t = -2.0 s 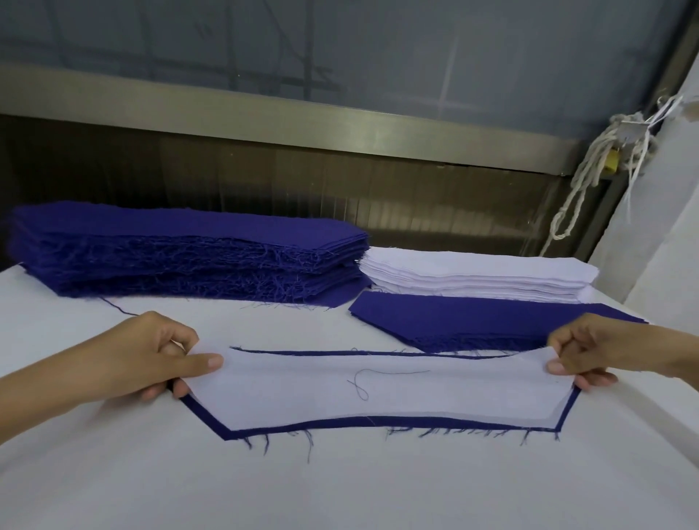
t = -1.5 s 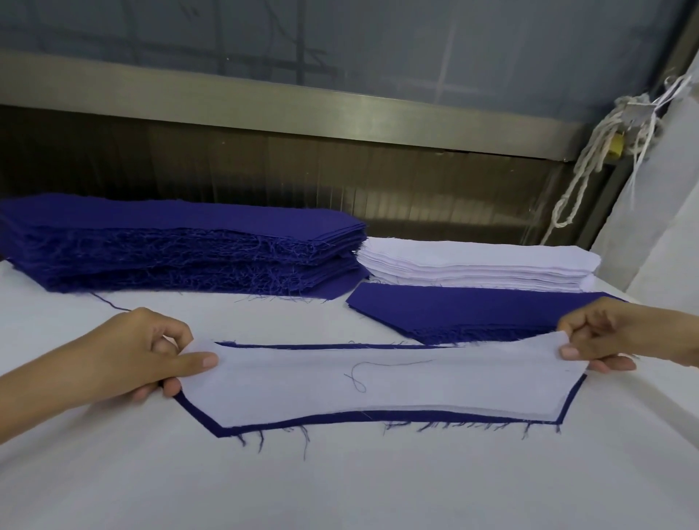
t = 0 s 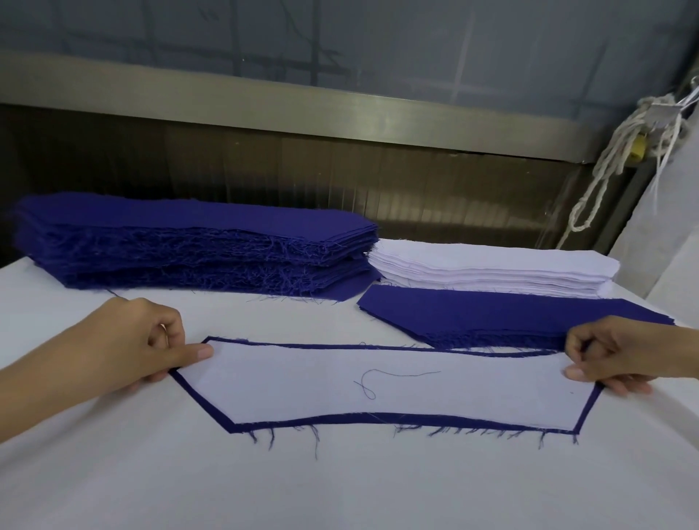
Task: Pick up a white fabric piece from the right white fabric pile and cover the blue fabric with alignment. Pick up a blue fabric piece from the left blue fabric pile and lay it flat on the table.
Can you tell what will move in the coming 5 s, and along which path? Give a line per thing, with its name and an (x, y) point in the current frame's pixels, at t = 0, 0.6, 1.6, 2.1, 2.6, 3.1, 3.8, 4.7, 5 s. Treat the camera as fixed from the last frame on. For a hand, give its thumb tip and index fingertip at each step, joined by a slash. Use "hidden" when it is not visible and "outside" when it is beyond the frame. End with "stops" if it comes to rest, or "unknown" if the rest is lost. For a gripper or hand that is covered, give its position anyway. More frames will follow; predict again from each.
blue fabric piece: (203, 215) (203, 215) (203, 215) (203, 210) (206, 211) (202, 207) (195, 208) (197, 195) (244, 195)
left hand: (208, 349)/(169, 358) (202, 280)/(171, 302) (261, 213)/(256, 205) (261, 218)/(257, 202) (260, 218)/(257, 201) (260, 221)/(263, 188) (241, 210)/(250, 203) (62, 175)/(67, 172) (106, 172)/(110, 177)
right hand: (564, 374)/(582, 368) (542, 327)/(552, 337) (343, 211)/(347, 211) (340, 212)/(340, 217) (341, 203)/(348, 202) (340, 189)/(336, 184) (348, 209)/(344, 204) (373, 184)/(371, 180) (432, 191)/(429, 189)

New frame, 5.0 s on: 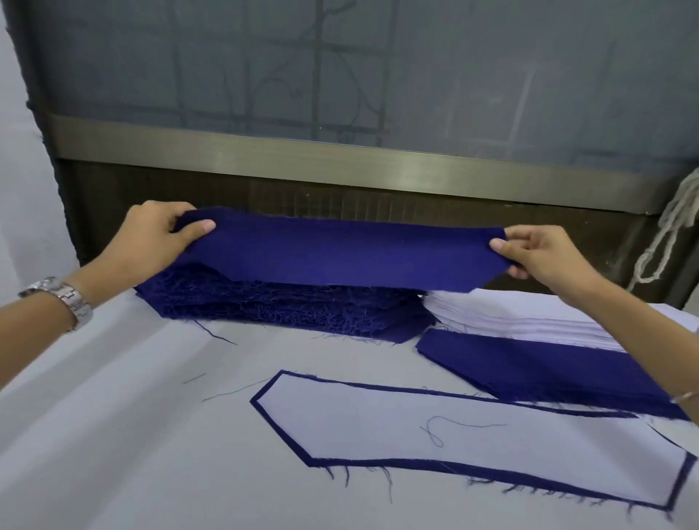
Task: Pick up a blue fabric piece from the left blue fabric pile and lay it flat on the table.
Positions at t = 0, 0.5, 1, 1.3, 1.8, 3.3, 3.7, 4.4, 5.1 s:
blue fabric piece: (344, 252) (431, 348) (455, 429) (455, 434) (455, 435) (451, 435) (453, 436) (466, 363) (566, 341)
left hand: (209, 222)/(210, 225) (278, 296)/(275, 308) (294, 373)/(263, 395) (293, 376)/(267, 398) (292, 384)/(260, 397) (302, 394)/(280, 398) (288, 386)/(285, 392) (302, 347)/(311, 347) (443, 310)/(437, 326)
right hand: (490, 241)/(487, 239) (598, 352)/(606, 366) (641, 423)/(629, 428) (634, 429)/(620, 432) (620, 423)/(607, 425) (626, 427)/(606, 413) (635, 435)/(613, 424) (660, 356)/(638, 357) outside

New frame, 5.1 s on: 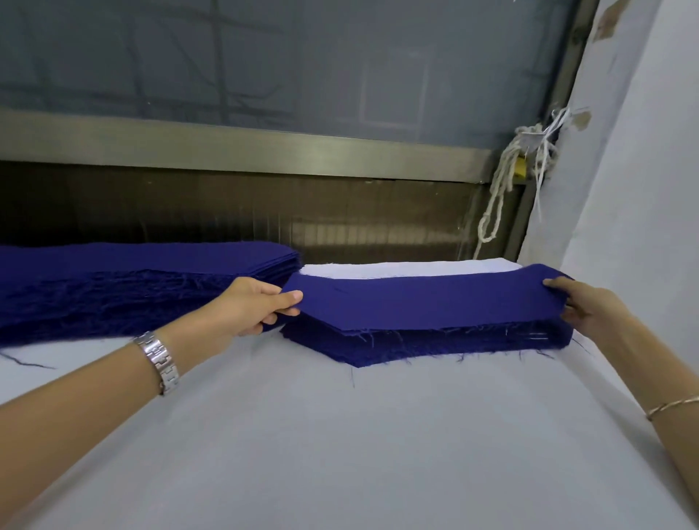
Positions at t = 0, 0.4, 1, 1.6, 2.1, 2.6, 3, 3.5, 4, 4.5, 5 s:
blue fabric piece: (428, 302) (427, 322) (431, 323) (427, 325) (420, 326) stops
left hand: (303, 291)/(299, 307) (307, 310)/(301, 326) (298, 314)/(296, 327) (297, 309)/(286, 317) (221, 250)/(218, 255) (94, 241)/(97, 232) (72, 250)/(68, 237) (95, 256)/(98, 243) (94, 259)/(101, 242) (97, 259)/(108, 240) (101, 254)/(117, 223)
right hand: (541, 281)/(553, 287) (532, 302)/(554, 310) (551, 312)/(557, 320) (550, 315)/(565, 321) (411, 268)/(408, 272) (275, 241)/(274, 248) (262, 243)/(267, 246) (261, 243)/(264, 250) (262, 245)/(265, 230) (267, 231)/(268, 220) (267, 232)/(262, 228)

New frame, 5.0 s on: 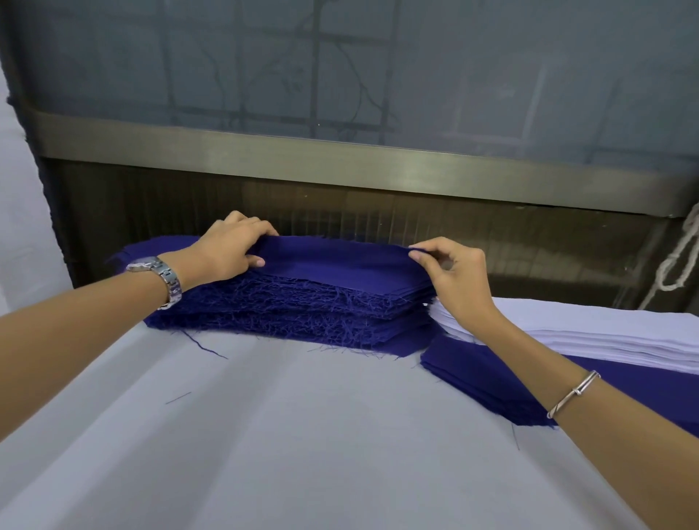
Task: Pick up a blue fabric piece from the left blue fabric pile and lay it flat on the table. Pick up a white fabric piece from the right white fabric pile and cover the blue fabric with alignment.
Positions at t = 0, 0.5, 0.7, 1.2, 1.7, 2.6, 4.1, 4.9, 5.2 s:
blue fabric piece: (284, 258) (296, 256) (326, 249) (419, 326) (451, 439) (463, 464) (439, 483) stops
left hand: (262, 258)/(276, 231) (195, 234)/(198, 223) (205, 219)/(202, 210) (262, 273)/(264, 275) (269, 391)/(244, 413) (262, 422)/(214, 408) (465, 291)/(466, 290) (464, 301)/(457, 298) (463, 303)/(460, 288)
right hand: (416, 254)/(410, 250) (433, 248)/(429, 247) (472, 242)/(470, 238) (601, 314)/(605, 321) (642, 421)/(660, 424) (651, 458)/(675, 458) outside (698, 322)/outside (687, 327)/outside

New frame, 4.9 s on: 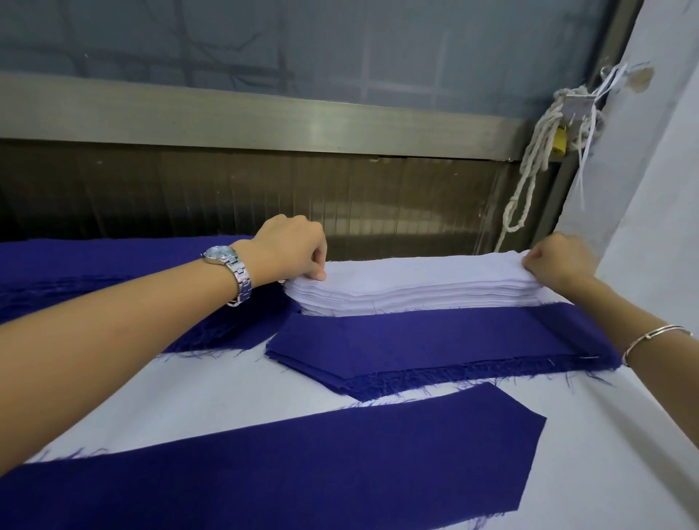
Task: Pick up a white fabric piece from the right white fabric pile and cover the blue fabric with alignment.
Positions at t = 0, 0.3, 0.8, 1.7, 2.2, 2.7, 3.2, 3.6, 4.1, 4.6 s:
white fabric piece: (417, 272) (417, 272) (420, 270) (429, 266) (406, 248) (314, 314) (287, 452) (291, 470) (284, 471) (288, 466)
left hand: (326, 270)/(319, 268) (326, 273)/(324, 256) (326, 274)/(326, 257) (339, 249)/(330, 246) (272, 222)/(263, 233) (123, 310)/(113, 337) (12, 470)/outside (35, 471)/outside outside (25, 491)/outside
right hand: (535, 258)/(540, 273) (528, 263)/(538, 266) (528, 263)/(520, 244) (548, 247)/(547, 247) (541, 225)/(543, 225) (494, 266)/(504, 280) (503, 377)/(511, 373) (499, 397)/(506, 392) (496, 391)/(501, 388) (493, 399)/(503, 394)

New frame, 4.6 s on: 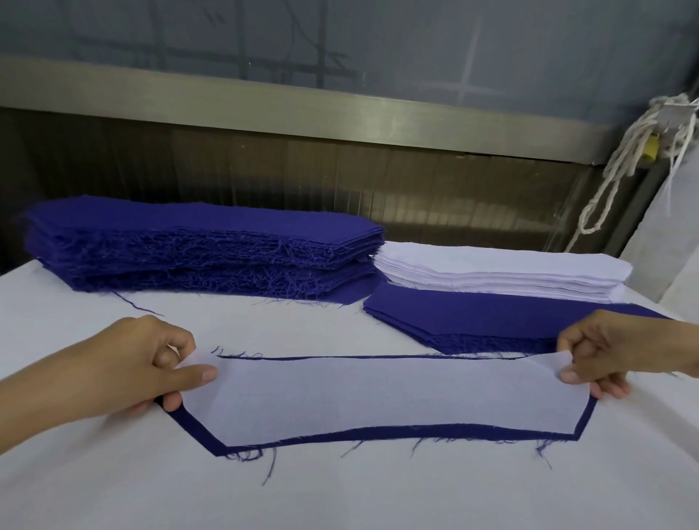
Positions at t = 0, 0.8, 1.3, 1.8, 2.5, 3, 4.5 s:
left hand: (216, 370)/(160, 375) (216, 367)/(166, 380) (199, 354)/(172, 360) (312, 260)/(309, 270) (407, 235)/(409, 241) (411, 243)/(410, 245) (414, 248)/(412, 232)
right hand: (558, 373)/(566, 373) (559, 375)/(568, 368) (572, 377)/(589, 377) (572, 278)/(573, 289) (596, 257)/(595, 263) (597, 261)/(605, 275) (619, 252)/(623, 247)

